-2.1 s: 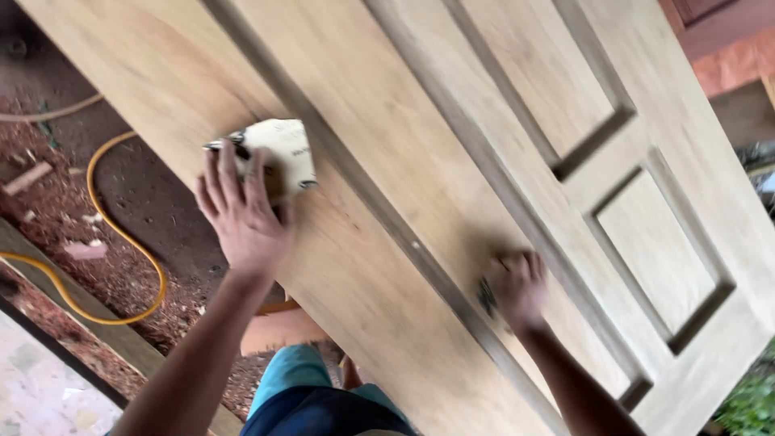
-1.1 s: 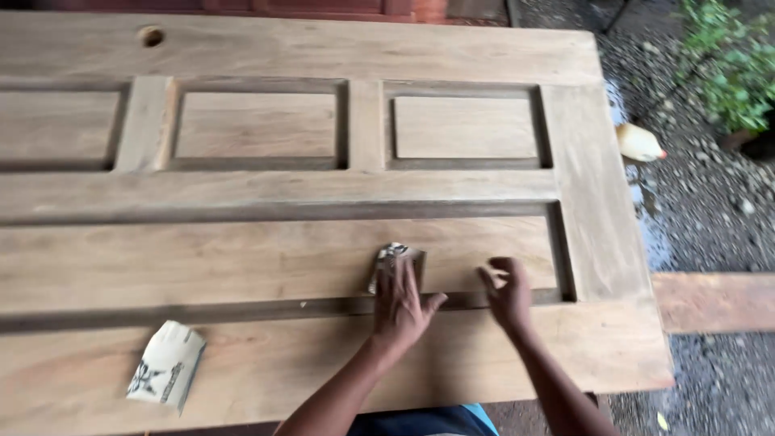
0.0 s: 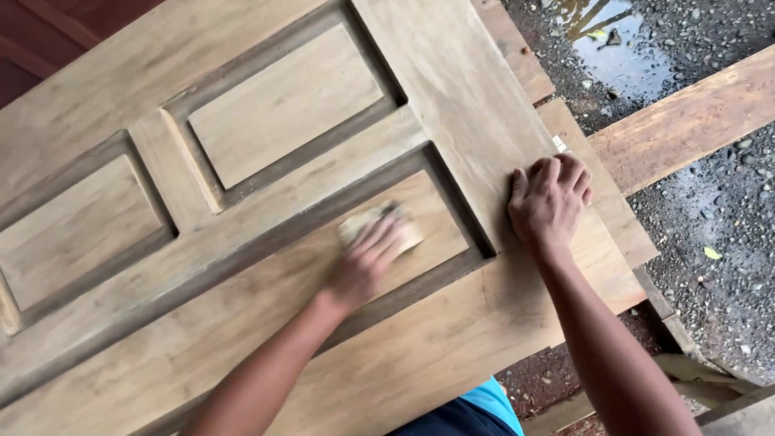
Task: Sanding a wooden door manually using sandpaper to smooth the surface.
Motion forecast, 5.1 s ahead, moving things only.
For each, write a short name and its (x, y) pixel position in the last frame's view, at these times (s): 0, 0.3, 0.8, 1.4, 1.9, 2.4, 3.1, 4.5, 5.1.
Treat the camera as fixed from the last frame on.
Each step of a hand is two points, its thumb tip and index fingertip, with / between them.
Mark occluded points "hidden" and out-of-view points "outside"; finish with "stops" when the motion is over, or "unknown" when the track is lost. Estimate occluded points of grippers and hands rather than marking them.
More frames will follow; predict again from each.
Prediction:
small folded sandpaper piece: (379, 230) (403, 208) (419, 213) (369, 268) (429, 236) (405, 255) (432, 259) (426, 235) (362, 250)
left hand: (377, 258)/(398, 242) (424, 237)/(431, 210) (424, 246)/(437, 228) (390, 280)/(406, 265) (433, 261)/(446, 244) (422, 280)/(435, 264) (446, 286)/(459, 270) (436, 258)/(445, 243) (386, 258)/(396, 240)

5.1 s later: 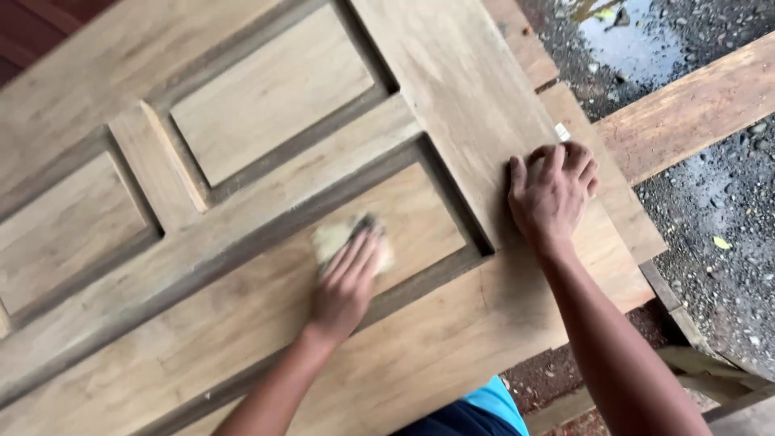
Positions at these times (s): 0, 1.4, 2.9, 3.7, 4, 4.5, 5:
small folded sandpaper piece: (352, 246) (388, 179) (417, 194) (380, 220) (332, 286) (365, 301) (344, 300)
left hand: (377, 254)/(388, 235) (406, 206)/(409, 186) (434, 222)/(441, 206) (416, 235)/(407, 207) (343, 301)/(371, 275) (387, 306)/(408, 285) (366, 320)/(388, 298)

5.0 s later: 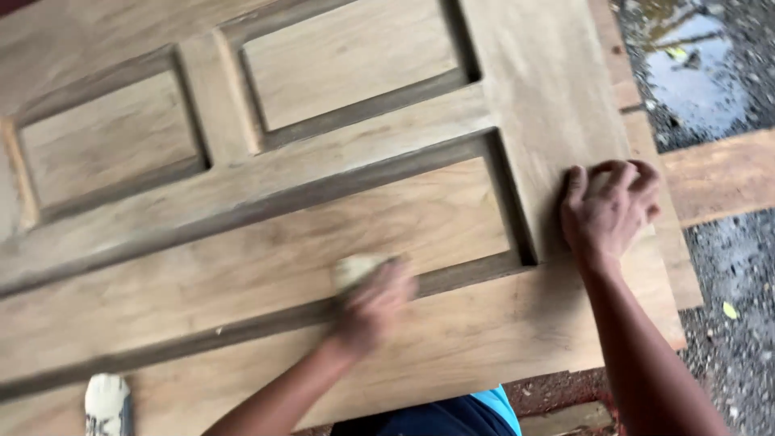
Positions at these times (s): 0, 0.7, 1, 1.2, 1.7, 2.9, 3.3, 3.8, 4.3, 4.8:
small folded sandpaper piece: (369, 276) (368, 273) (330, 281) (296, 261) (281, 230) (114, 286) (245, 313) (412, 199) (247, 233) (230, 241)
left hand: (387, 300)/(414, 283) (387, 300)/(400, 278) (353, 297)/(358, 278) (319, 283)/(328, 261) (317, 236)/(324, 213) (130, 287)/(129, 283) (232, 298)/(251, 296) (79, 290)/(77, 289) (83, 300)/(68, 294) (85, 295)/(73, 290)
right hand: (578, 167)/(603, 170) (584, 167)/(609, 169) (585, 162)/(608, 168) (587, 161)/(609, 164) (583, 167)/(613, 168) (573, 187)/(598, 184) (246, 321)/(253, 293) (401, 219)/(396, 193) (254, 260)/(237, 244) (243, 266)/(224, 251)

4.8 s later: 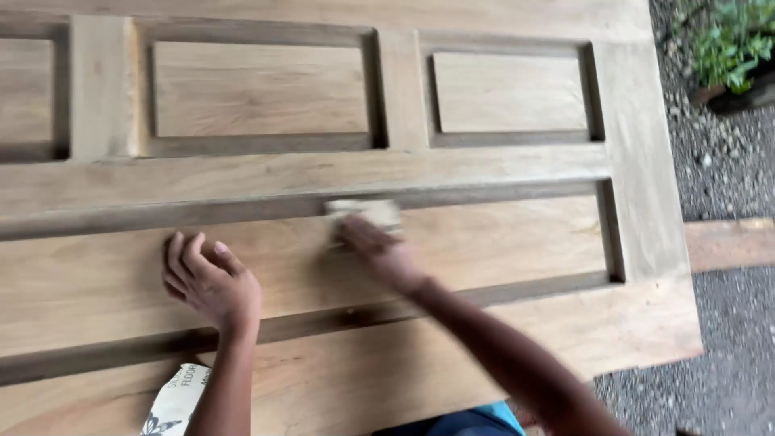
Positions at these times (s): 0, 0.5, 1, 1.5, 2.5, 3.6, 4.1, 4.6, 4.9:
small folded sandpaper piece: (363, 222) (394, 221) (424, 234) (371, 251) (259, 231) (237, 223) (269, 225) (295, 232) (418, 229)
left hand: (217, 246)/(203, 238) (222, 243)/(209, 237) (221, 243)/(209, 239) (218, 242)/(196, 235) (147, 250)/(129, 242) (132, 261)/(118, 251) (129, 265)/(114, 253) (115, 278)/(103, 260) (107, 282)/(94, 262)
right hand: (370, 249)/(353, 231) (404, 246)/(388, 222) (430, 268)/(418, 235) (378, 290)/(366, 256) (260, 265)/(249, 248) (278, 254)/(251, 239) (282, 256)/(268, 238) (302, 267)/(283, 256) (401, 259)/(388, 241)

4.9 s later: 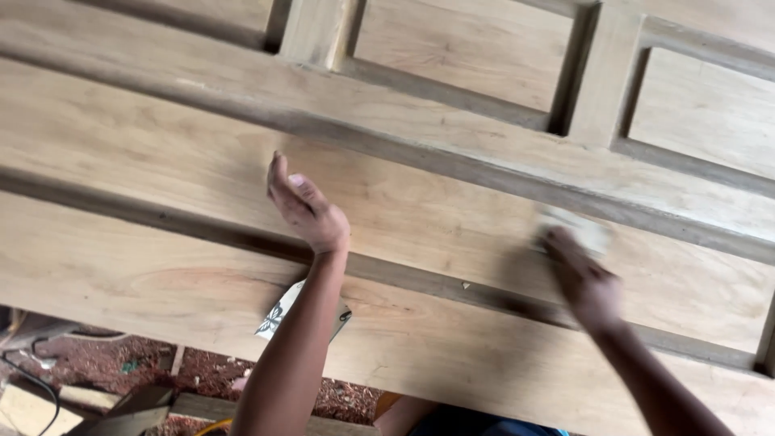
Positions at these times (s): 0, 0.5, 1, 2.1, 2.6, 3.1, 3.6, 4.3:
small folded sandpaper piece: (572, 234) (529, 218) (493, 204) (565, 217) (418, 184) (454, 224) (496, 235) (432, 218)
left hand: (292, 178)/(281, 156) (285, 179)/(271, 158) (297, 180)/(280, 162) (330, 165)/(307, 159) (329, 163)/(310, 158) (337, 162)/(318, 156) (328, 164)/(313, 154) (328, 165)/(300, 154)
right hand: (537, 257)/(530, 234) (519, 247)/(501, 220) (485, 233)/(475, 209) (546, 245)/(548, 222) (418, 221)/(405, 192) (450, 264)/(445, 237) (486, 275)/(477, 242) (428, 262)/(418, 237)

